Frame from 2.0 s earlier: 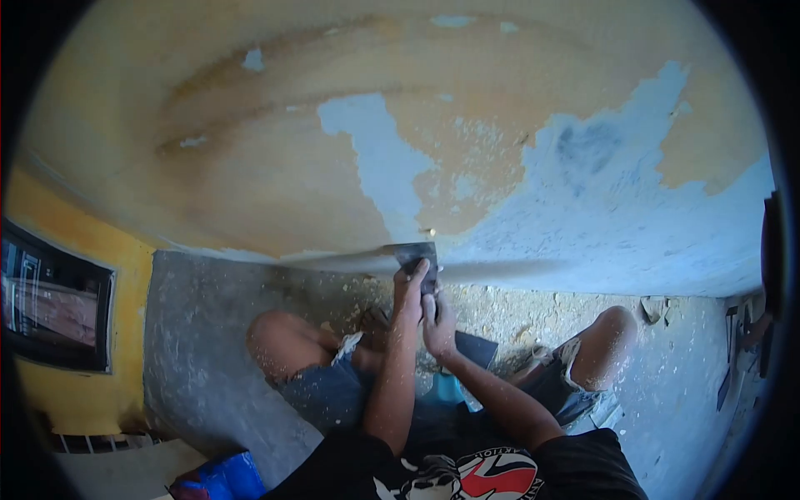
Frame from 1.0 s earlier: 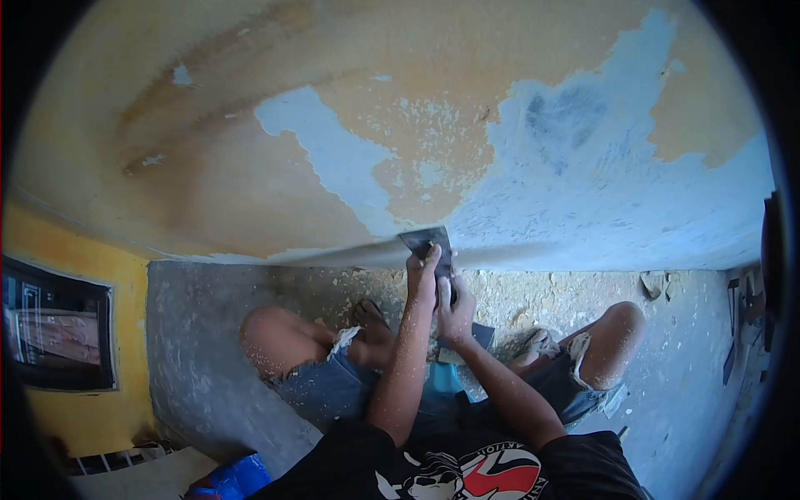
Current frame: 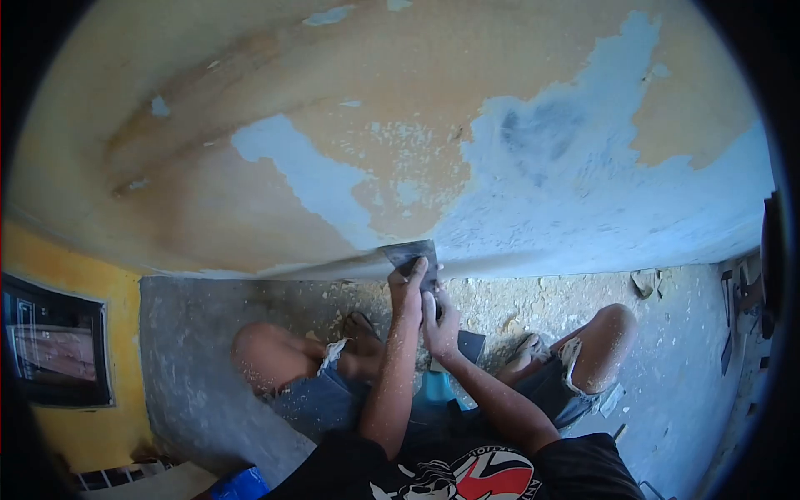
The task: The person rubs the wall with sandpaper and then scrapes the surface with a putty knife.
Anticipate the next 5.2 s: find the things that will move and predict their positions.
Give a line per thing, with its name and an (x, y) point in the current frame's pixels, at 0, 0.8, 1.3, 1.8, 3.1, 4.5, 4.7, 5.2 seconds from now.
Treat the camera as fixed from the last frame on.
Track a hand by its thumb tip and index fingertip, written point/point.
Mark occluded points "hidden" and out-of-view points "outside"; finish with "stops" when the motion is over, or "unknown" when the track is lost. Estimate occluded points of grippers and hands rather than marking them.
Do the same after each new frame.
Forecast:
wide metal putty knife: (424, 275) (426, 269) (429, 265) (431, 260) (508, 263) (493, 267) (491, 271) (489, 273)
left hand: (425, 258)/(429, 260) (428, 251)/(432, 252) (432, 243)/(437, 246) (435, 237)/(439, 240) (482, 242)/(498, 228) (471, 247)/(490, 239) (461, 247)/(483, 241) (457, 251)/(474, 242)
right hand: (427, 294)/(434, 277) (431, 293)/(438, 275) (433, 286)/(437, 271) (431, 289)/(431, 272) (538, 314)/(543, 284) (520, 323)/(523, 291) (517, 325)/(525, 287) (511, 327)/(518, 287)

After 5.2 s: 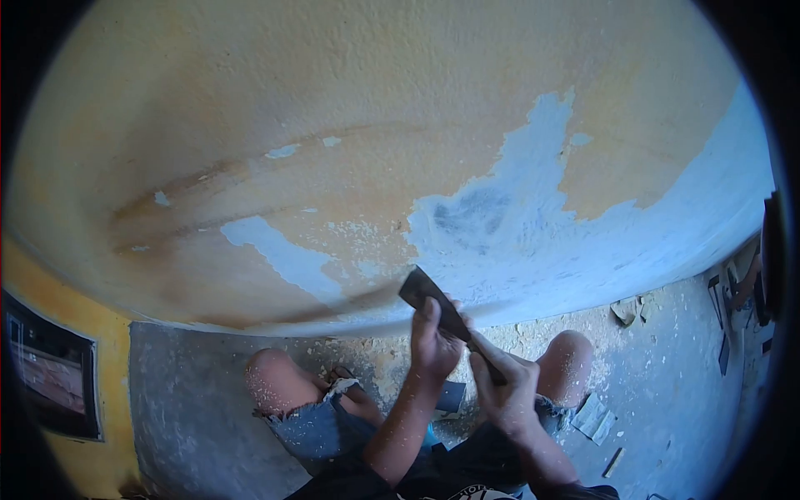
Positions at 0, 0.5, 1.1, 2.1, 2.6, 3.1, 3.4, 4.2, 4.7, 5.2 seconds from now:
wide metal putty knife: (451, 320) (461, 326) (434, 321) (448, 316) (433, 317) (443, 317) (443, 316) (441, 317) (444, 313) (416, 308)
left hand: (425, 305)/(439, 297) (432, 306)/(449, 298) (411, 302)/(427, 292) (420, 297)/(440, 289) (415, 298)/(438, 290) (413, 296)/(437, 287) (404, 290)/(427, 279) (411, 289)/(435, 283) (416, 283)/(437, 274) (384, 275)/(411, 267)
right hand: (473, 362)/(474, 329) (483, 366)/(484, 334) (471, 365)/(467, 335) (483, 365)/(480, 333) (476, 369)/(475, 335) (475, 370)/(476, 332) (470, 365)/(471, 325) (471, 369)/(475, 329) (476, 370)/(480, 331) (458, 369)/(455, 326)

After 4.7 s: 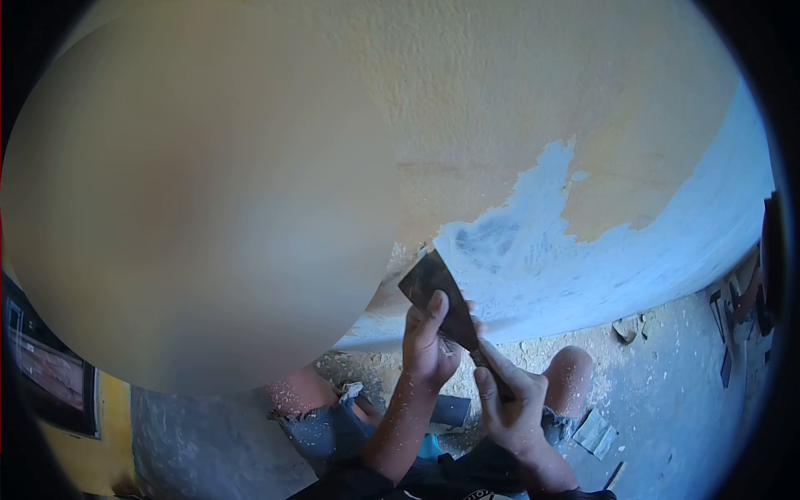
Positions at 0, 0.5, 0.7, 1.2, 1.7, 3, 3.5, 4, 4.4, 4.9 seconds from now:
wide metal putty knife: (455, 320) (432, 315) (447, 312) (410, 320) (430, 338) (430, 328) (432, 334) stops
left hand: (431, 294)/(450, 287) (404, 286)/(427, 280) (429, 290)/(442, 284) (401, 299)/(413, 298) (424, 316)/(436, 319) (418, 306)/(430, 309) (426, 311)/(434, 314) stops
right hand: (482, 370)/(486, 335) (467, 368)/(465, 330) (471, 360)/(473, 328) (425, 359)/(426, 342) (440, 371)/(439, 361) (442, 354)/(443, 337) (444, 358)/(445, 344) stops

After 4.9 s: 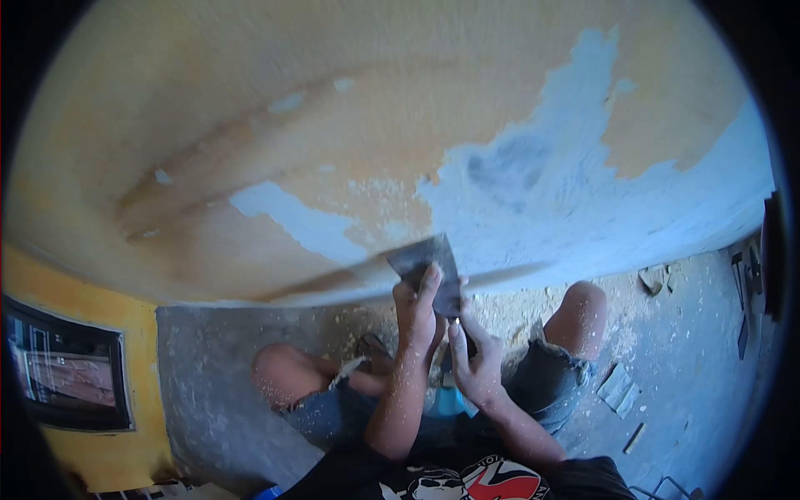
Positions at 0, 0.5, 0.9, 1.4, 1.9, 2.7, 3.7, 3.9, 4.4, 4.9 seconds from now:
wide metal putty knife: (442, 295) (431, 291) (435, 300) (433, 298) (424, 303) (456, 308) (454, 333) (412, 350) (329, 359) (324, 308)
left hand: (432, 261)/(443, 266) (421, 265)/(432, 265) (429, 269)/(437, 266) (425, 259)/(439, 263) (412, 275)/(433, 283) (436, 290)/(449, 288) (437, 301)/(452, 299) (399, 340)/(407, 331) (302, 355)/(319, 364) (270, 395)/(287, 359)
right hand: (458, 326)/(457, 305) (444, 328)/(448, 297) (445, 333)/(451, 304) (443, 330)/(448, 303) (442, 339)/(444, 313) (465, 328)/(467, 310) (470, 378)/(451, 358) (391, 401)/(384, 390) (321, 370)/(313, 352) (283, 327)/(298, 316)

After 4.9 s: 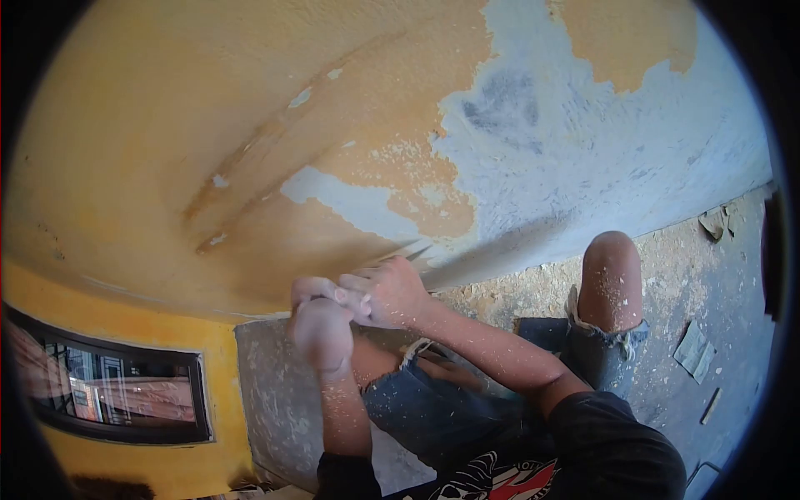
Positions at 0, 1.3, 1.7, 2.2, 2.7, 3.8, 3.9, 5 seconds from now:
wide metal putty knife: (375, 278) (382, 262) (395, 259) (400, 263) (409, 264) (427, 263) (427, 259) (363, 280)
left hand: (319, 349)/(340, 322) (342, 345)/(358, 338) (354, 326)/(362, 333) (376, 362)/(377, 343) (389, 325)/(382, 328) (419, 337)/(410, 328) (418, 330)/(412, 322) (348, 368)/(351, 352)
right hand: (344, 305)/(357, 293) (350, 269)/(374, 279) (361, 266)/(381, 276) (372, 273)/(386, 279) (375, 264)/(393, 275) (395, 257)/(417, 275) (397, 254)/(419, 272) (337, 276)/(362, 290)

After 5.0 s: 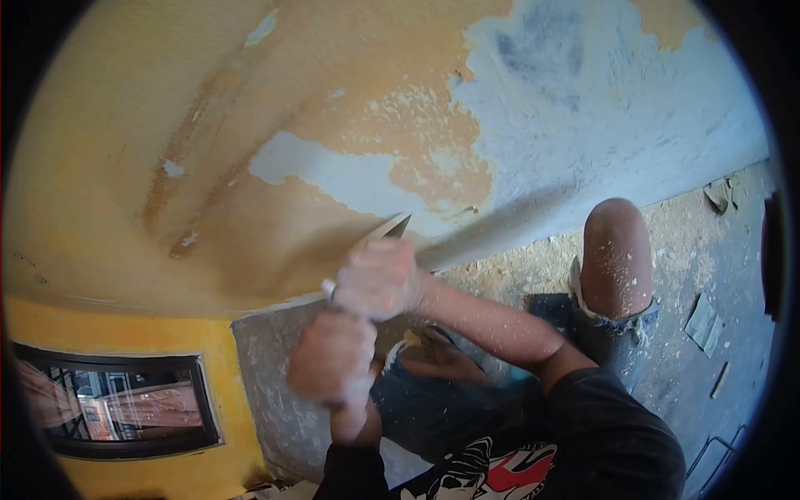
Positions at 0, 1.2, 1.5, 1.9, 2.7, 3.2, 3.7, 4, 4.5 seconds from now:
wide metal putty knife: (369, 275) (387, 255) (403, 259) (397, 268) (411, 262) (425, 263) (432, 270) (448, 291) (491, 290)
left hand: (363, 397)/(362, 368) (371, 358)/(378, 340) (408, 348)/(398, 334) (397, 340)/(390, 333) (413, 367)/(409, 341) (434, 346)/(423, 329) (450, 299)/(430, 305) (482, 328)/(456, 334) (543, 345)/(531, 340)
right hand: (334, 270)/(366, 285) (357, 257)/(382, 270) (369, 256)/(392, 273) (366, 255)/(391, 271) (382, 271)/(404, 278) (394, 267)/(410, 272) (406, 261)/(419, 257) (436, 295)/(436, 279) (487, 280)/(477, 292)

